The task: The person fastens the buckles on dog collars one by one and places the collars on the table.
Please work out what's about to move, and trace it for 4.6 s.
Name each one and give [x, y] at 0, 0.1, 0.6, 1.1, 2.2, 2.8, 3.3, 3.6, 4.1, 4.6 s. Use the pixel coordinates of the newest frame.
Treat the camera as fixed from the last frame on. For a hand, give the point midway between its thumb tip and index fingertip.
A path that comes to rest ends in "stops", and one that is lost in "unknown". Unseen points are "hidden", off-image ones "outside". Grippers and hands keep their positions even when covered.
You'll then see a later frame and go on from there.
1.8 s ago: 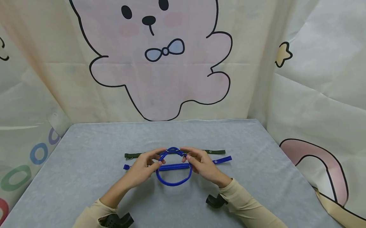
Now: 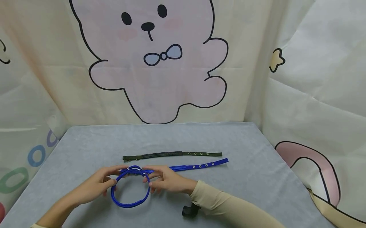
blue dog collar: [130, 187] [127, 189] [111, 194] [99, 194] [104, 192] stops
left hand: [125, 174] [121, 176] [106, 181] [92, 183] [89, 173] [114, 154] [137, 148] [147, 146] [146, 146] [140, 151]
right hand: [146, 177] [143, 178] [127, 184] [115, 186] [118, 182] [142, 166] [164, 158] [178, 153] [197, 146] [213, 144]

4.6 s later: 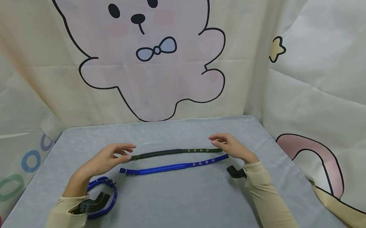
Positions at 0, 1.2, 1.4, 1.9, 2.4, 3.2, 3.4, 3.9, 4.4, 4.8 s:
blue dog collar: [174, 167] [174, 167] [172, 167] [172, 167] [171, 166] [166, 166] stops
left hand: [136, 152] [135, 171] [134, 172] [133, 176] [131, 172] [138, 157] [141, 155] [144, 149] [143, 146] [143, 147]
right hand: [213, 141] [219, 160] [218, 161] [219, 161] [216, 153] [206, 143] [203, 145] [198, 147] [197, 150] [195, 150]

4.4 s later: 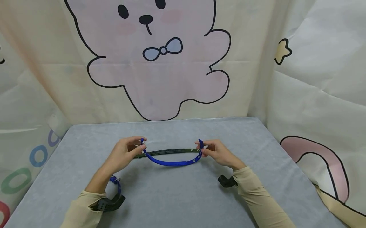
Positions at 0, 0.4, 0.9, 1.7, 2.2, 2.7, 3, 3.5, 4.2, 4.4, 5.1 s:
left hand: [148, 144] [148, 145] [147, 144] [154, 147] [158, 148] [163, 149] [166, 151] [169, 155] [171, 158] [172, 159] [171, 155]
right hand: [201, 150] [199, 150] [197, 148] [191, 152] [189, 153] [186, 155] [184, 159] [181, 163] [181, 163] [182, 164] [180, 167]

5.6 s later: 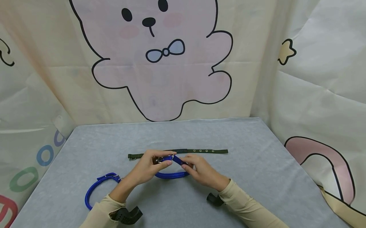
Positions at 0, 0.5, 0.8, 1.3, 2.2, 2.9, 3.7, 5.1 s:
blue dog collar: [172, 167] [173, 168] [173, 168] [173, 169] [173, 168] [171, 173] stops
left hand: [177, 159] [178, 161] [178, 161] [178, 162] [181, 164] [182, 165] [181, 168] [176, 160]
right hand: [180, 165] [183, 166] [184, 166] [182, 166] [181, 164] [180, 161] [184, 160] [188, 155]

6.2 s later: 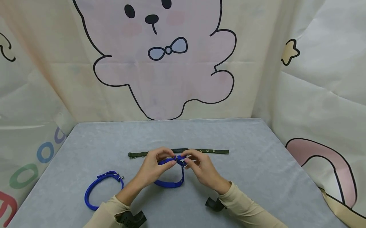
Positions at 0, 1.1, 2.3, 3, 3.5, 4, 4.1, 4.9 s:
left hand: [178, 160] [184, 167] [183, 165] [185, 163] [185, 163] [184, 162] [183, 161] [180, 162]
right hand: [184, 158] [179, 163] [191, 152] [194, 149] [193, 150] [185, 156] [186, 154] [186, 160]

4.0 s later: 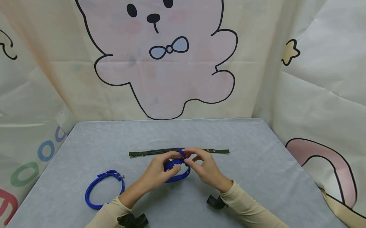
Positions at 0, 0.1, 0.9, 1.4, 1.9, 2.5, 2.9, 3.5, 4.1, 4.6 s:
blue dog collar: [176, 169] [176, 170] [172, 175] [172, 175] [173, 173] [170, 164] [167, 170] [146, 185] [142, 188] [142, 186]
left hand: [185, 162] [183, 160] [180, 161] [180, 161] [177, 157] [170, 150] [162, 161] [141, 174] [138, 177] [137, 177]
right hand: [186, 155] [187, 153] [187, 159] [184, 161] [182, 159] [183, 155] [178, 158] [158, 174] [154, 178] [154, 176]

